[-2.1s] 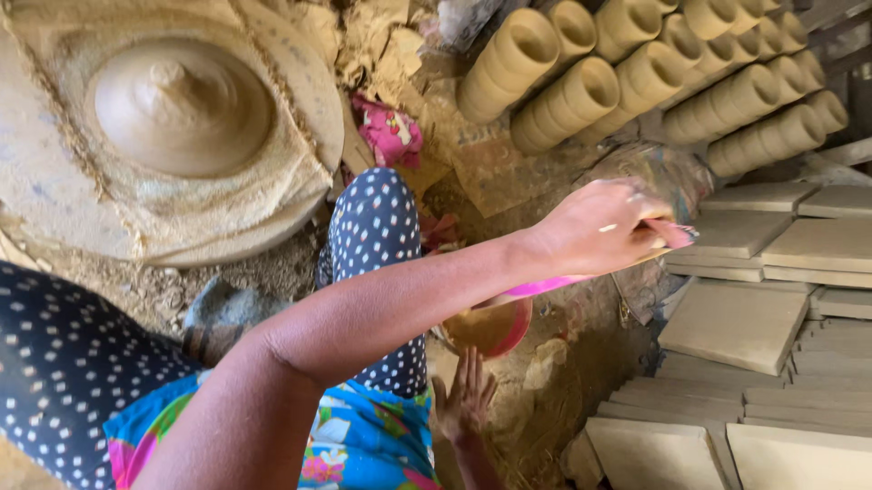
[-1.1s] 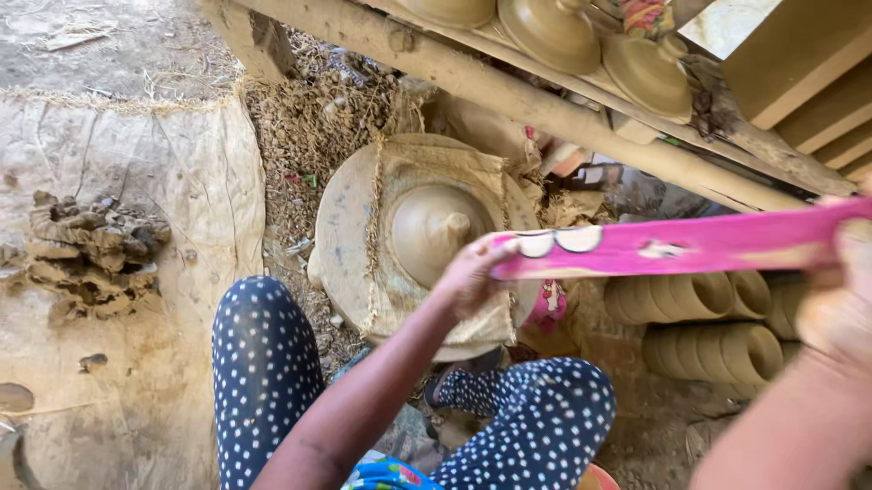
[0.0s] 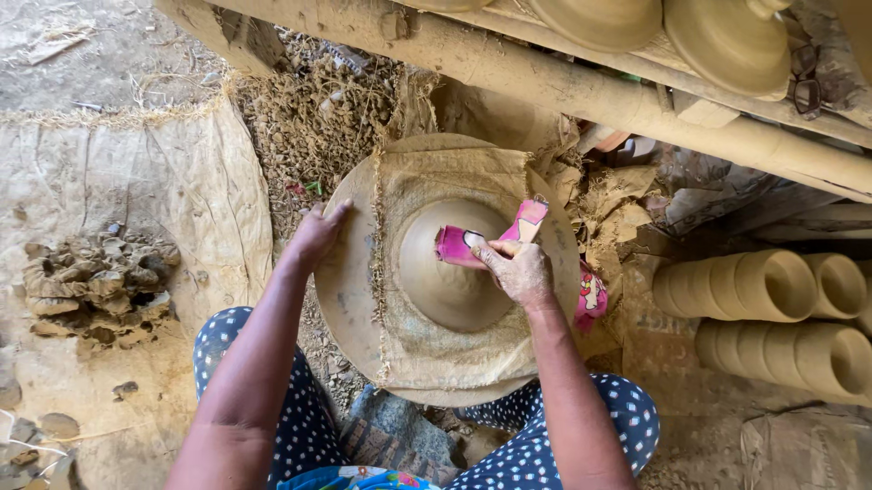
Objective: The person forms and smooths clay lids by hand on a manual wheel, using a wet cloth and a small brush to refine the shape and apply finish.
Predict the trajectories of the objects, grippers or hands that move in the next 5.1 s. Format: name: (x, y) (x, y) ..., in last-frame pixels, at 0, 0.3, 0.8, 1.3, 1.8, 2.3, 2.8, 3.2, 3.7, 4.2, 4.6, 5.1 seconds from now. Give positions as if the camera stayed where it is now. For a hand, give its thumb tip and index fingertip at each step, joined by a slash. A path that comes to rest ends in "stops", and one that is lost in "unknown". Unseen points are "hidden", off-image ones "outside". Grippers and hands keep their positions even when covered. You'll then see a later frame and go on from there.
domed clay lid with knob: (458, 265) (460, 260) (455, 261) (445, 265) (450, 259) (449, 259) (445, 265) (444, 262) (439, 265) (444, 268) stops
left hand: (348, 205)/(318, 207) (338, 273)/(327, 275) (322, 204)/(309, 204) (314, 252)/(285, 244) (345, 299)/(328, 287) (336, 251)/(343, 272) (348, 190)/(310, 174) (370, 384)/(345, 374) (380, 155)/(349, 147) (310, 280)/(280, 266) (356, 180)/(337, 181) (357, 200)/(317, 174)
right hand: (477, 246)/(482, 249) (477, 240)/(481, 254) (470, 238)/(481, 247) (469, 245)/(478, 249) (476, 241)/(479, 251) (470, 238)/(474, 246) (472, 246)/(480, 257) (474, 243)/(484, 253) (466, 250)/(475, 265) (467, 254)/(476, 262) (475, 253)/(484, 270) (465, 255)/(477, 267)

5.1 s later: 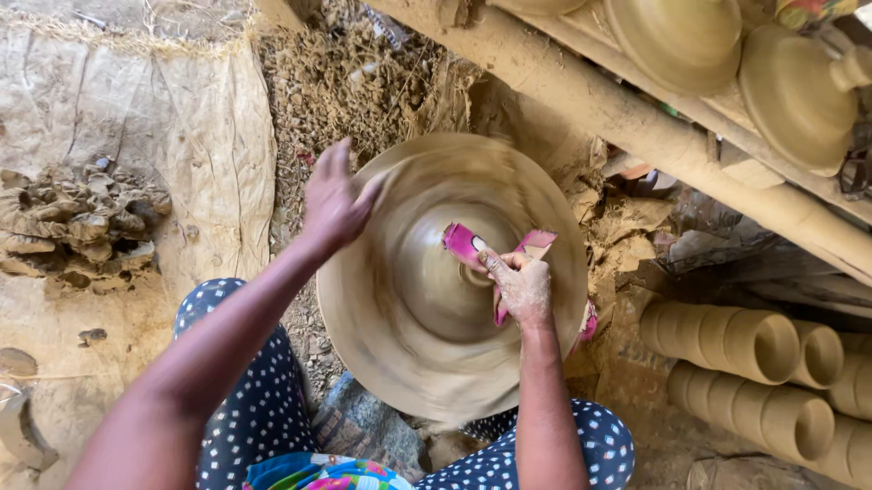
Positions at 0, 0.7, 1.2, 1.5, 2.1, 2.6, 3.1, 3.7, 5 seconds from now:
pink cloth strip: (496, 252) (502, 246) (511, 237) (512, 237) (514, 238) (517, 239) (517, 238) (517, 236) (525, 234)
round potter's wheel: (451, 278) (453, 273) (452, 270) (456, 268) (455, 270) (455, 264) (458, 262) (460, 262) (457, 251)
left hand: (380, 176)/(339, 139) (384, 413)/(379, 403) (388, 410)/(386, 394) (388, 409)/(383, 392) (384, 413)/(382, 393) (386, 409)/(379, 388) (389, 406)/(383, 390) (391, 408)/(384, 390) (396, 416)/(387, 393)
right hand: (483, 254)/(490, 267) (490, 252)/(517, 222) (498, 248)/(501, 241) (497, 248)/(498, 242) (499, 251)/(501, 245) (502, 250)/(505, 244) (499, 249)/(503, 248) (499, 244)/(505, 243) (509, 240)/(515, 241)

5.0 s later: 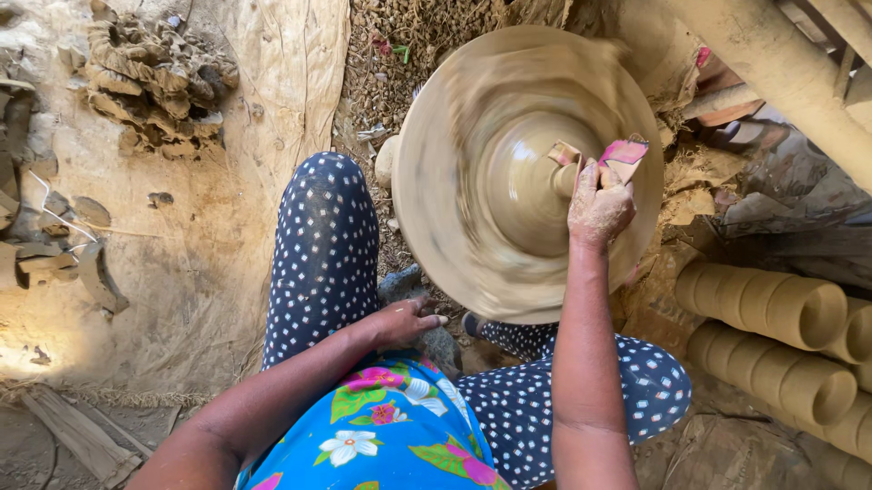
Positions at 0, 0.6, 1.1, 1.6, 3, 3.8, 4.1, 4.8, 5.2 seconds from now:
pink cloth strip: (609, 158) (635, 167) (618, 161) (614, 165) (613, 172) (612, 184) (608, 187) stops
right hand: (591, 162)/(595, 166) (612, 175)/(614, 173) (588, 177)/(600, 165) (583, 184)/(598, 169) (576, 186)/(591, 174) (574, 194)/(590, 185) (569, 196)/(585, 186) stops

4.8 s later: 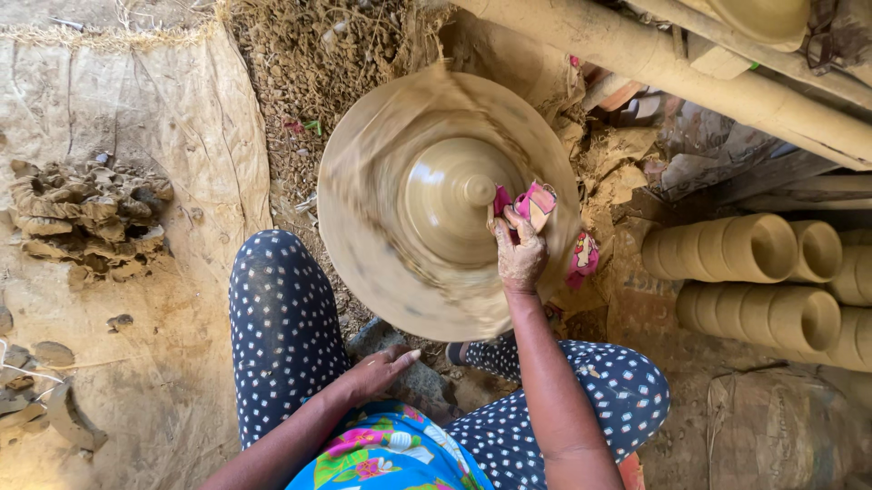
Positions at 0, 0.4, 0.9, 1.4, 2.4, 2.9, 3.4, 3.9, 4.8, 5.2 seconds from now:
pink cloth strip: (526, 204) (522, 201) (526, 204) (531, 206) (532, 209) (531, 205) (533, 209) (530, 210) (523, 212) (672, 246)
domed clay lid with knob: (466, 200) (460, 197) (462, 199) (462, 202) (452, 205) (449, 203) (447, 208) stops
left hand: (416, 354)/(410, 351) (420, 355)/(414, 351) (420, 354)/(414, 350) (408, 241)/(420, 219) (344, 152)/(304, 130) (368, 284)/(347, 271) (346, 108)/(308, 105) (443, 370)/(431, 365) (432, 368)/(417, 355) (430, 368)/(417, 360)
right hand: (496, 221)/(507, 210) (493, 219)/(504, 207) (496, 222)/(507, 210) (504, 222)/(512, 207) (509, 227)/(513, 212) (503, 222)/(510, 207) (507, 226)/(512, 211) (503, 227)/(508, 212) (501, 226)/(506, 216) (641, 266)/(648, 256)

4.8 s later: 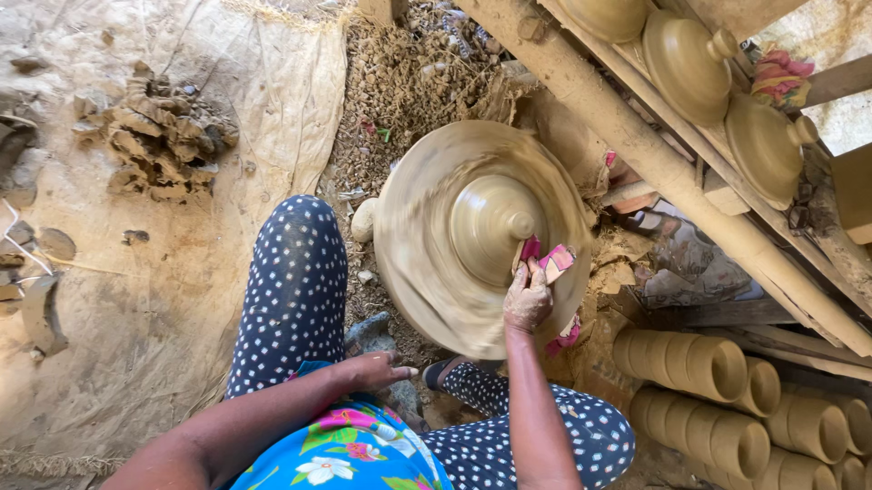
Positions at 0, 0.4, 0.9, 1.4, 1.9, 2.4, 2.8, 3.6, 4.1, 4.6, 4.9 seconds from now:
pink cloth strip: (546, 260) (669, 321) hidden hidden hidden hidden hidden hidden hidden hidden hidden
round potter's wheel: (482, 238) (480, 238) (477, 239) (481, 227) (449, 245) (467, 248) stops
domed clay lid with knob: (501, 229) (500, 229) (500, 229) (500, 229) (500, 229) (500, 229) (500, 229) (494, 249) (497, 246) (514, 246) (538, 250)
left hand: (414, 372)/(398, 359) (412, 372)/(396, 363) (429, 391)/(416, 375) (486, 282)/(492, 259) (364, 167)/(362, 159) (372, 180)/(381, 164) (373, 185)/(374, 163) (477, 222)/(445, 195) (459, 179)/(447, 185) (506, 175)/(498, 162) (579, 173)/(577, 151)
right hand: (523, 266)/(530, 258) (639, 330)/(647, 324) (797, 427)/(793, 423) (814, 410)/(804, 405) (827, 413)/(811, 406) (735, 460)/(725, 453) (616, 305)/(613, 292) (531, 238)/(525, 251) (541, 236)/(530, 247) (548, 239)/(535, 242) (532, 242)/(514, 244)

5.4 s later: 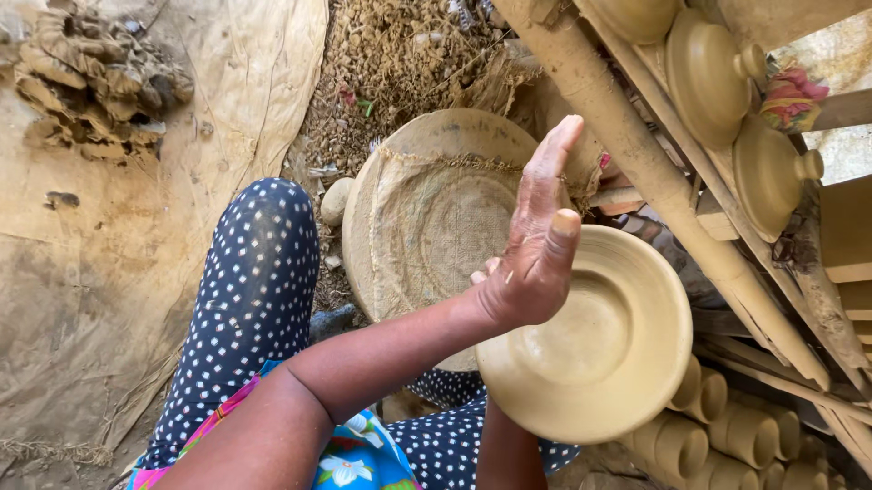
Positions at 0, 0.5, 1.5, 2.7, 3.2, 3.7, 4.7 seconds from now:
domed clay lid with knob: (586, 335) (532, 330) (517, 347) (441, 344) (480, 301) (590, 135) hidden
left hand: (566, 220)/(560, 136) (599, 325)/(607, 222) (481, 449)/(532, 369) (370, 271)/(431, 281) (395, 238)/(438, 260) (452, 37)/(496, 120) outside
right hand: (521, 280)/(488, 283) (505, 283)/(467, 279) (511, 290)/(474, 281) (559, 311)/(513, 291) (587, 295)/(551, 264) (640, 231)/(589, 198) (764, 98)/(653, 76)

